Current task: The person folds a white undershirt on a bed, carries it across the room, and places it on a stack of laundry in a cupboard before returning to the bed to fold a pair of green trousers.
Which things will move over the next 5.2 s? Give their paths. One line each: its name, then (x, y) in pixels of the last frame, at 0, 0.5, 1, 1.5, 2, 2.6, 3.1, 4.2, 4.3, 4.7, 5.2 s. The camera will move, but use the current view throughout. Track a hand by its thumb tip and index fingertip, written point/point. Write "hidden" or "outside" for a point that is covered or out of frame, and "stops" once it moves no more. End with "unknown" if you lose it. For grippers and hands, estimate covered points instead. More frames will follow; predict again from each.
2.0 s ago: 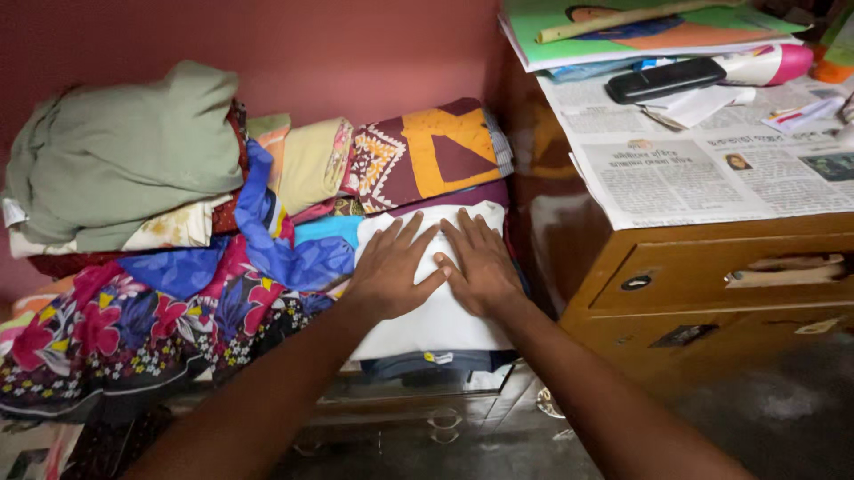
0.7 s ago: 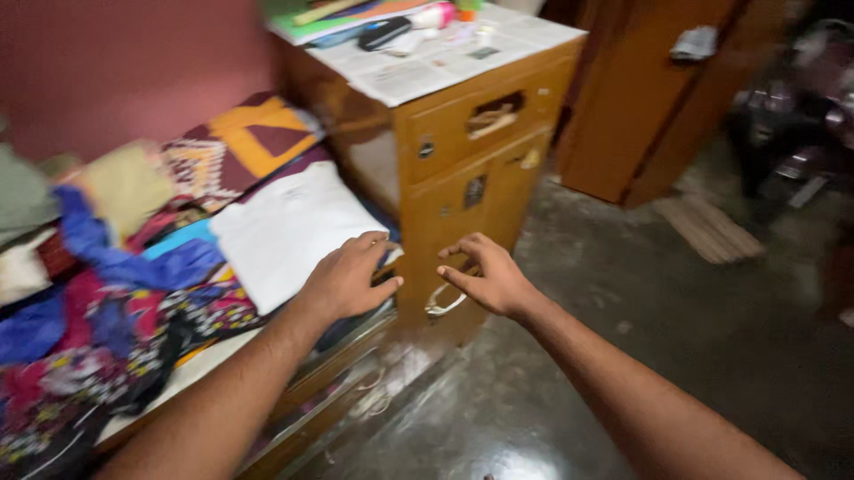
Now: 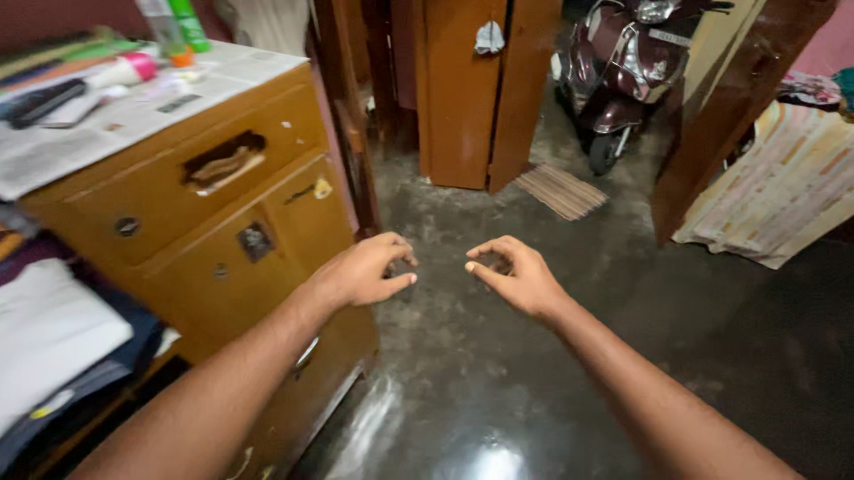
left hand: (411, 283)/(410, 266) (582, 255)/(577, 240) outside outside outside unknown
right hand: (470, 271)/(473, 260) (632, 262)/(631, 253) outside unknown

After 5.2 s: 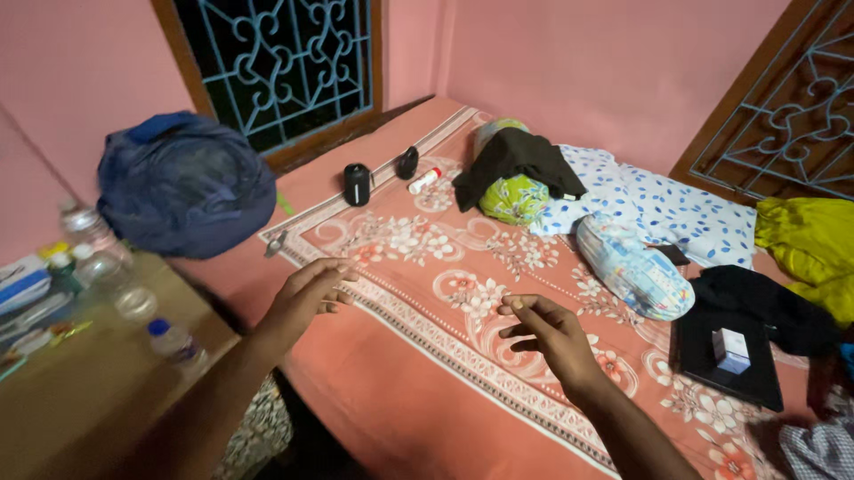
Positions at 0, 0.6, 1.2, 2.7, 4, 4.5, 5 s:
dark green trousers: (518, 160) (518, 160) (518, 160) (518, 160) (579, 191) (600, 240) (565, 301)
left hand: (332, 272)/(349, 268) (456, 210)/(457, 210) (477, 213)/(476, 213) (495, 184)/(492, 194) (529, 204)/(527, 207) (550, 231)/(531, 217) (509, 313)/(494, 295)
right hand: (521, 307)/(505, 308) (567, 239)/(552, 242) (591, 228)/(575, 233) (546, 180)/(541, 184) (607, 179)/(615, 176) (633, 244)/(647, 243) (574, 346)/(591, 346)

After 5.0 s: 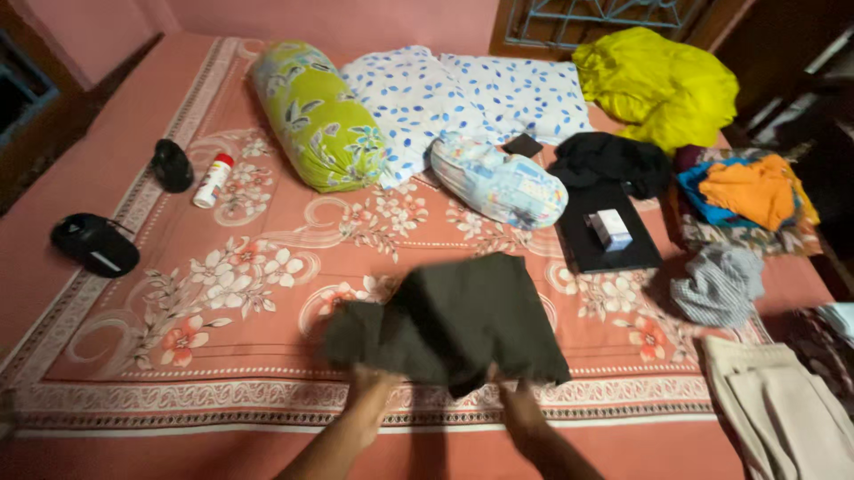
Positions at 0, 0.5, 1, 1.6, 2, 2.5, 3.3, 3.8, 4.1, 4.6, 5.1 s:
dark green trousers: (454, 320) (460, 345) (463, 348) (505, 350) (487, 343) stops
left hand: (395, 373)/(367, 345) (404, 401)/(391, 369) (452, 387)/(430, 335) (457, 389)/(435, 335) (448, 366)/(425, 343) (391, 309)/(373, 277) (391, 312)/(373, 279) (418, 315)/(414, 291) (463, 352)/(447, 302) stops
right hand: (486, 381)/(501, 359) (543, 401)/(558, 395) (554, 361)/(581, 356) (639, 372)/(642, 365) (627, 343)/(634, 340) (510, 342)/(521, 302) (510, 340)/(519, 304) (512, 344)/(523, 308) (512, 346)/(526, 311) (487, 356)/(496, 312) (493, 368)/(501, 323)

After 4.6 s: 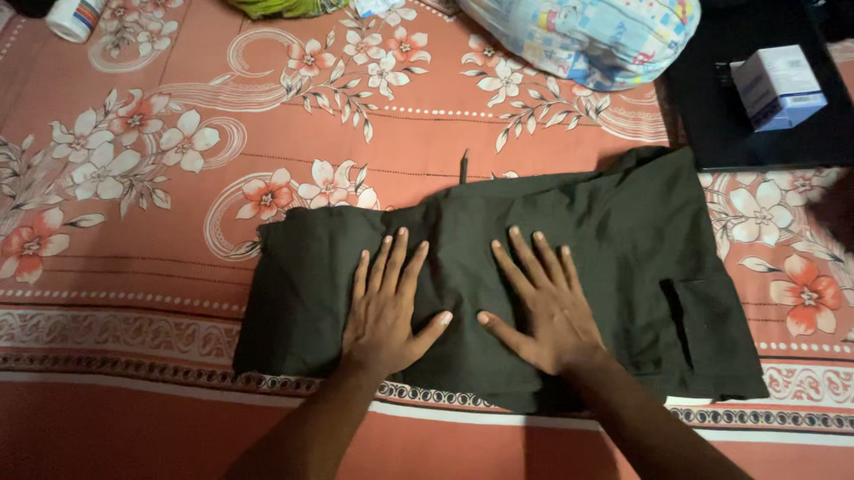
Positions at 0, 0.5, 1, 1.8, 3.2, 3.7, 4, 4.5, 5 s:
dark green trousers: (494, 287) (494, 287) (494, 287) (486, 285) (558, 286) (546, 299) (447, 291) (472, 284) (470, 284)
left hand: (447, 314)/(420, 240) (449, 306)/(420, 236) (413, 268)/(397, 230) (315, 251)/(312, 227) (441, 287)/(397, 278) (408, 289)/(346, 235) (211, 297)/(179, 234) (373, 303)/(336, 253) (424, 309)/(385, 248)
right hand: (485, 317)/(503, 242) (494, 330)/(510, 258) (488, 328)/(503, 256) (507, 327)/(521, 258) (678, 272)/(675, 245) (677, 272)/(678, 241) (694, 248)/(688, 226) (668, 294)/(691, 260) (498, 287)/(498, 251)

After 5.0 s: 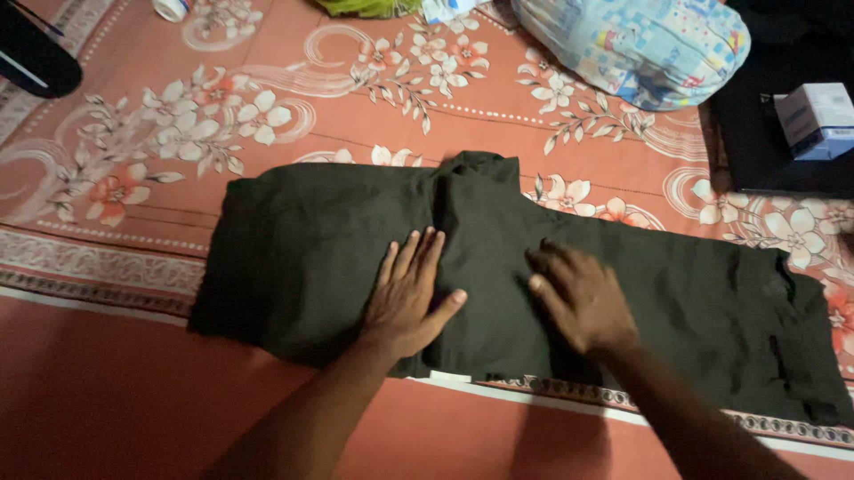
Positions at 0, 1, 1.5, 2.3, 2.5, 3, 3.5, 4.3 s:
dark green trousers: (507, 280) (456, 283) (455, 290) (498, 291) stops
left hand: (463, 294)/(436, 231) (434, 291)/(422, 233) (440, 296)/(423, 238) (447, 299)/(425, 242) (448, 297)/(426, 241) (455, 294)/(431, 239) (424, 268)/(411, 238) (372, 270)/(360, 205)
right hand: (536, 286)/(538, 253) (655, 257)/(674, 249) (748, 321)/(742, 275) (628, 255)/(640, 222) (549, 259)/(556, 204) (527, 257)/(544, 202) (444, 281)/(456, 219) (450, 287)/(459, 226)

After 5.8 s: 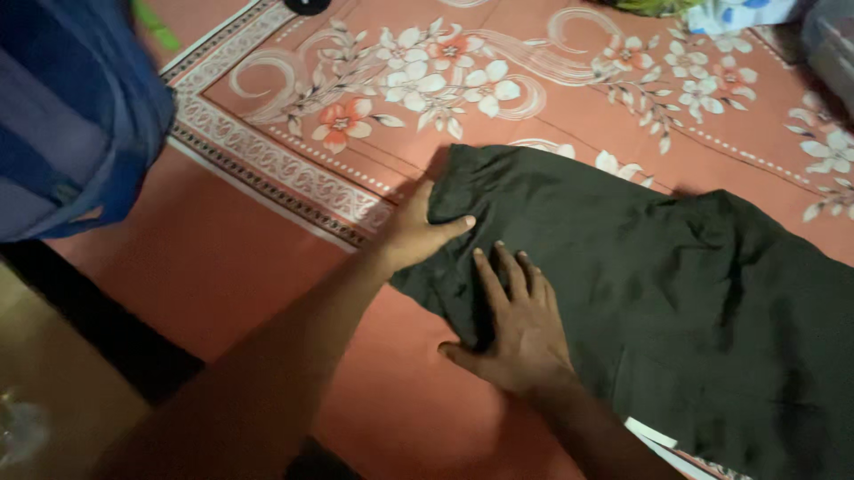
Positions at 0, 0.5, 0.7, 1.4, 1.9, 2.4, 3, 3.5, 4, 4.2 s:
dark green trousers: (660, 313) (631, 296) (602, 271) (589, 301) stops
left hand: (474, 221)/(449, 180) (413, 180)/(380, 119) (368, 173)/(342, 110) (414, 206)/(402, 138) (466, 215)/(453, 138) (534, 226)/(534, 149) (595, 243)/(605, 163) (629, 251)/(609, 159) (708, 318)/(733, 230) (710, 321)/(742, 235)
right hand: (444, 353)/(478, 247) (384, 280)/(413, 210) (346, 263)/(377, 195) (481, 228)/(516, 165) (506, 237)/(548, 175) (615, 255)/(665, 203) (685, 292)/(741, 232) (695, 297)/(757, 240) (795, 398)/outside (796, 400)/outside

